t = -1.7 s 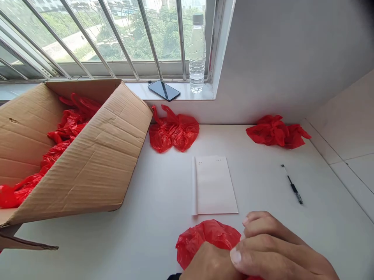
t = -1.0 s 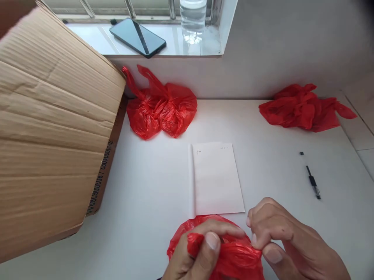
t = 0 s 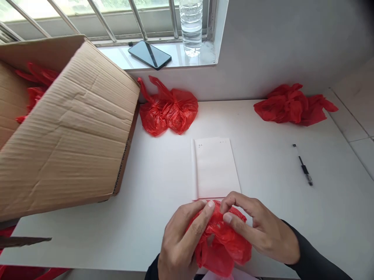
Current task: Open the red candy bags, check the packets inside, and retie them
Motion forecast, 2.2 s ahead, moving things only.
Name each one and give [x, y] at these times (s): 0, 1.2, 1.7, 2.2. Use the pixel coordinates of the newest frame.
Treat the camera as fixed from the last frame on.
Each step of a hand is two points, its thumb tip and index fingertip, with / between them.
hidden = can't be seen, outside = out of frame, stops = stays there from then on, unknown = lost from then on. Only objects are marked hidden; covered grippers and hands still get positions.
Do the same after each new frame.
red plastic candy bag: [221, 240] [200, 224] [216, 216] [216, 225]
left hand: [207, 229]/[215, 206] [216, 236]/[214, 210] unknown
right hand: [225, 216]/[227, 222] [217, 226]/[219, 224] [240, 203]/[235, 207] [239, 190]/[236, 189]

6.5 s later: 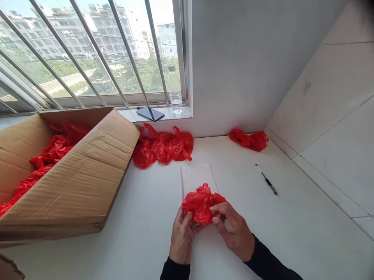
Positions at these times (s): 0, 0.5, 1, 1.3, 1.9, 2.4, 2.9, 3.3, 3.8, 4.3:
red plastic candy bag: [202, 205] [206, 219] [210, 219] [210, 225] [211, 223] [213, 224] [221, 226] [216, 222] [219, 222] [222, 222]
left hand: [194, 208]/[193, 197] [193, 228]/[189, 212] [207, 223]/[212, 220] [195, 221]/[198, 217] [197, 217]/[200, 217] [206, 220]/[202, 207] [209, 226]/[212, 214] [194, 216]/[192, 210] [193, 217]/[193, 216] [189, 221]/[188, 213]
right hand: [217, 217]/[212, 210] [220, 212]/[219, 215] [221, 222]/[216, 216] [222, 221]/[218, 220] [224, 219]/[219, 218] [225, 218]/[219, 216] [227, 217]/[224, 205] [240, 208]/[238, 206] [242, 210]/[239, 204] [254, 222]/[255, 211]

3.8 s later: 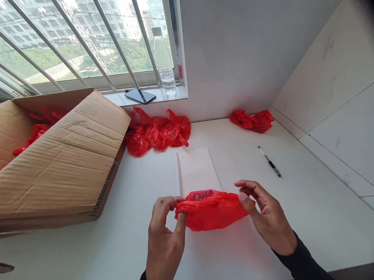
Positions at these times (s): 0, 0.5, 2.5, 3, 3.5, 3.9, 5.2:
red plastic candy bag: [213, 210] [216, 210] [201, 221] [207, 216] [202, 221] [204, 222] [221, 221]
left hand: [184, 207]/[184, 205] [179, 212]/[179, 202] [184, 223]/[180, 202] [190, 222]/[186, 205] [190, 223]/[182, 203] [189, 224]/[181, 203] [207, 228]/[200, 204]
right hand: [239, 196]/[236, 190] [253, 210]/[254, 198] [211, 207]/[209, 210] [229, 203]/[222, 204] [214, 212]/[210, 214] [225, 216]/[219, 219] [247, 209]/[237, 211]

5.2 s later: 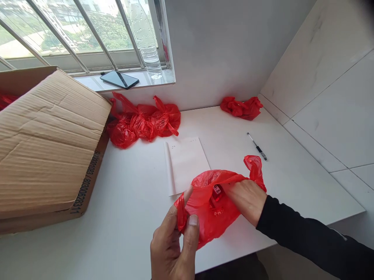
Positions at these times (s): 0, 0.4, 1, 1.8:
red plastic candy bag: [210, 205] [208, 207] [214, 205] [221, 200]
left hand: [196, 212]/[189, 190] [193, 211]/[187, 191] [190, 210]/[182, 188] [204, 210]/[196, 187]

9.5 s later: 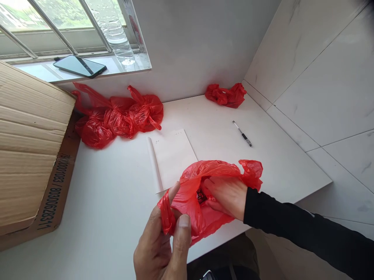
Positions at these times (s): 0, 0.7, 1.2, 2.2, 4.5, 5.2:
red plastic candy bag: [205, 198] [207, 199] [208, 198] [208, 197] [157, 124] [114, 119]
left hand: [188, 209]/[173, 188] [184, 212]/[174, 189] [187, 210]/[176, 189] [187, 208]/[175, 188] [116, 143]/[115, 139] unknown

